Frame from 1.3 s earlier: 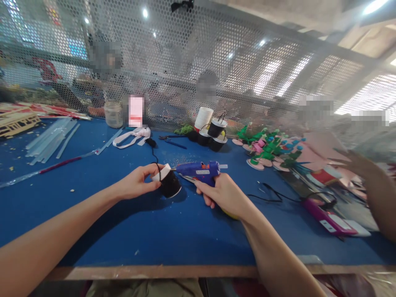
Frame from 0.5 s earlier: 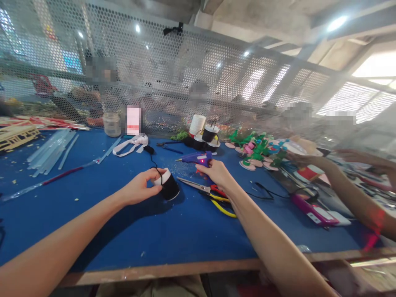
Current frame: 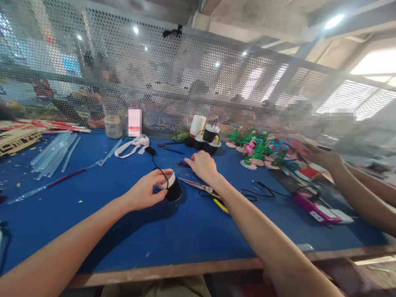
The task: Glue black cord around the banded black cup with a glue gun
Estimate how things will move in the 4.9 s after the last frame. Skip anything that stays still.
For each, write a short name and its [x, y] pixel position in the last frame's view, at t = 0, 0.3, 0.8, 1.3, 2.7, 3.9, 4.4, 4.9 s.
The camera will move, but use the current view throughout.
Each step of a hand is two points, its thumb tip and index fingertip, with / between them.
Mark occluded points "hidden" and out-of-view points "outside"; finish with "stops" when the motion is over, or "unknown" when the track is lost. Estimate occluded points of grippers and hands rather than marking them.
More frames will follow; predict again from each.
black cup with white band: [171, 186] [173, 191] [175, 190] [176, 191] [173, 188] [177, 191] [172, 195] [173, 192]
blue glue gun: [187, 163] [197, 167] stops
black cord: [152, 155] [153, 157] [161, 157] stops
left hand: [165, 191]/[163, 192] [166, 191]/[162, 193] [170, 188]/[172, 186] [171, 190]/[174, 186] [169, 190]/[169, 188] [170, 196]/[172, 192] [173, 194]/[169, 193] [172, 194]/[167, 193]
right hand: [184, 160]/[188, 165] [157, 171]/[163, 181] [183, 168]/[184, 169] [186, 171]/[186, 173] [189, 170]/[190, 173] [184, 172]/[183, 180] [177, 179]/[176, 182] [178, 177]/[176, 180]

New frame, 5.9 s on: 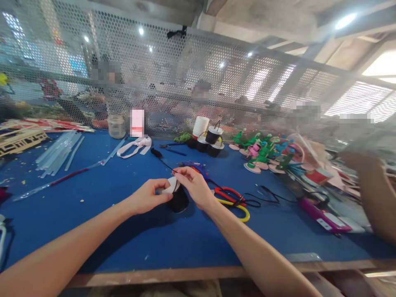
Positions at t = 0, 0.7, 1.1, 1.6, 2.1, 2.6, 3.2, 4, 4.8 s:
black cup with white band: [176, 195] [178, 192] [171, 186] stops
blue glue gun: [199, 169] [194, 165] [209, 156] [203, 180] [201, 185] [200, 186] [204, 182] stops
left hand: [172, 194]/[169, 197] [171, 195]/[166, 197] [169, 187]/[163, 189] [168, 185]/[167, 187] stops
right hand: [176, 173]/[175, 174] [193, 161]/[194, 159] [201, 173]/[203, 171] [193, 189]/[196, 196] [193, 194]/[198, 200] [193, 195]/[197, 201] [195, 191]/[201, 202] stops

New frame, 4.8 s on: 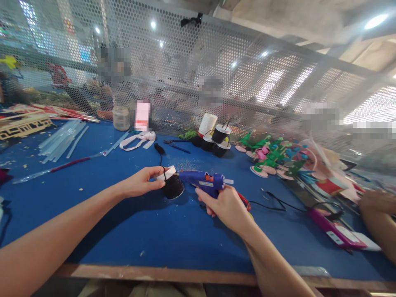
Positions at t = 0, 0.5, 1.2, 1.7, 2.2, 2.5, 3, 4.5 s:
black cup with white band: [171, 183] [172, 183] [171, 184] [171, 184] [171, 183] [170, 184] [173, 188] [176, 190]
blue glue gun: [207, 181] [207, 181] [207, 181] [208, 180] [211, 167] [204, 156] hidden [200, 167]
left hand: [168, 183]/[168, 184] [168, 184]/[168, 184] [167, 184]/[170, 183] [165, 185]/[164, 185] [165, 185]/[161, 185] [164, 186]/[159, 185] [167, 190]/[164, 190] [169, 187]/[164, 188]
right hand: [196, 189]/[201, 200] [196, 190]/[201, 201] [195, 190]/[201, 202] [197, 188]/[202, 200] [202, 177]/[206, 179] [201, 161]/[203, 169] [168, 161]/[175, 175] [185, 171]/[185, 177]

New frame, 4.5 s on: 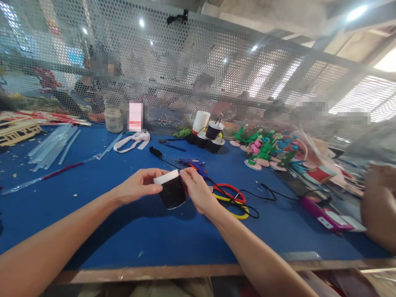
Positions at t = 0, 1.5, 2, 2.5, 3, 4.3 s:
black cup with white band: [171, 190] [164, 194] [167, 205] [158, 228] [163, 190] [164, 180]
blue glue gun: [195, 166] [195, 166] [191, 165] [188, 164] [185, 163] [193, 157]
black cord: [160, 158] [158, 159] [158, 157] [158, 166] [162, 142] [162, 142]
left hand: [164, 187]/[159, 189] [167, 184]/[159, 190] [167, 196]/[163, 201] [162, 213]/[160, 216] [162, 179]/[159, 185] [160, 178]/[158, 184]
right hand: [180, 170]/[180, 177] [172, 178]/[173, 182] [161, 156]/[160, 153] [155, 161]/[157, 163] [182, 154]/[182, 159] [184, 168]/[185, 168]

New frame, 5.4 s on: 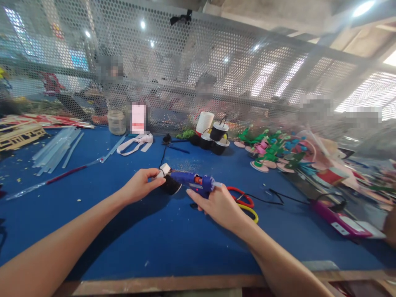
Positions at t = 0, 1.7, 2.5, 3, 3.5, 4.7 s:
blue glue gun: [197, 182] [201, 179] [201, 181] [204, 176] [200, 182] [204, 173]
left hand: [166, 179]/[163, 185] [165, 184]/[171, 178] [166, 184]/[169, 181] [165, 184]/[169, 176] [165, 184]/[167, 180] [164, 184]/[170, 173]
right hand: [188, 190]/[192, 197] [192, 189]/[195, 194] [192, 190]/[195, 195] [194, 186]/[201, 195] [191, 190]/[195, 197] [194, 182]/[201, 194]

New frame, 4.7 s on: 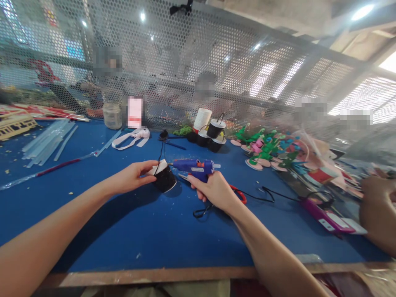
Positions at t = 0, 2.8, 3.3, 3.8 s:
blue glue gun: [198, 168] [192, 160] stops

